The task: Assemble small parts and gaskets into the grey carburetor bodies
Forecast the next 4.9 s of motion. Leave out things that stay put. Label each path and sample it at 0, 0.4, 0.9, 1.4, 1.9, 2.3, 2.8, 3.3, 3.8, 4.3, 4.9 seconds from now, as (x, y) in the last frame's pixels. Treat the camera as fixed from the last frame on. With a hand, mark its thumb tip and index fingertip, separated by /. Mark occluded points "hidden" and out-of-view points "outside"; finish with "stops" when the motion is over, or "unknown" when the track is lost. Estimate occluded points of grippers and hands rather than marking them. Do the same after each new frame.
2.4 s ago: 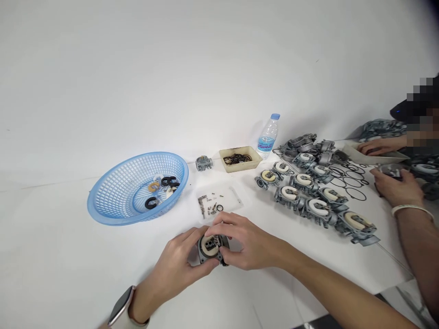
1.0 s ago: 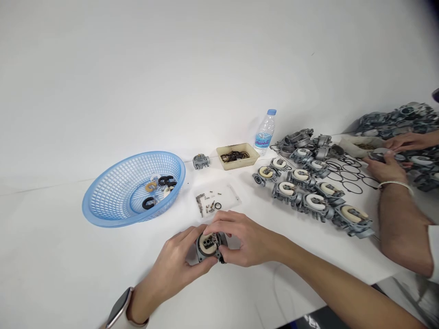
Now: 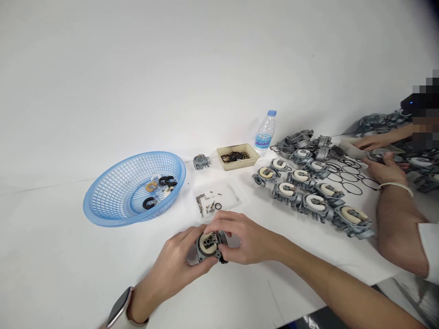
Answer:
right hand: (224, 246)/(204, 237) (223, 246)/(204, 238) (224, 249)/(205, 240) (222, 241)/(205, 233) (223, 243)/(204, 237) (224, 247)/(204, 239) (223, 240)/(204, 232) (223, 248)/(202, 233) (225, 244)/(203, 230) stops

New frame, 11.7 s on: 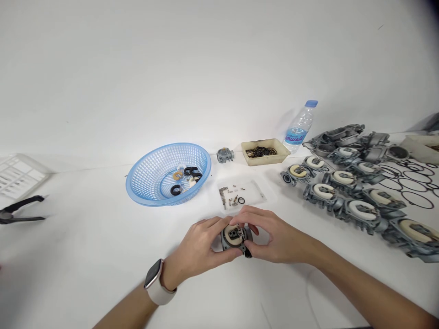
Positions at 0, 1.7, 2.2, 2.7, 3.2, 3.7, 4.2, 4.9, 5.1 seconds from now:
grey carburetor body: hidden (14, 233) (62, 211) (82, 208) (254, 227) (248, 235) (238, 240) (228, 243) (223, 239)
left hand: (239, 251)/(239, 226) (143, 202)/(144, 196) (77, 205)/(69, 202) (134, 210)/(98, 172) (257, 275)/(240, 204) (251, 270)/(234, 211) (247, 251)/(240, 239) (247, 244)/(240, 228) (246, 249)/(242, 228)

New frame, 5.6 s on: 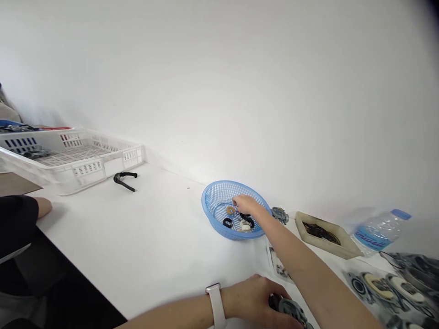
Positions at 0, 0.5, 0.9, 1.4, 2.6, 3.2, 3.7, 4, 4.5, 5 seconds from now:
grey carburetor body: (291, 313) (292, 322) (296, 324) (297, 324) (298, 324) (308, 327) (313, 328) (310, 328) stops
white plastic float: (235, 207) (287, 262) (294, 313) (289, 322) (290, 322) (294, 322) stops
left hand: outside/(294, 314) outside/(292, 326) outside/(304, 312) outside/(301, 314) outside/(302, 314) stops
right hand: (232, 207)/(232, 202) (293, 269)/(281, 260) outside/(293, 321) (315, 303)/(304, 292) (301, 279)/(292, 275) (303, 282)/(291, 276) (301, 279)/(285, 275) (300, 278)/(284, 276) (293, 274)/(282, 275) (340, 263)/(329, 266)

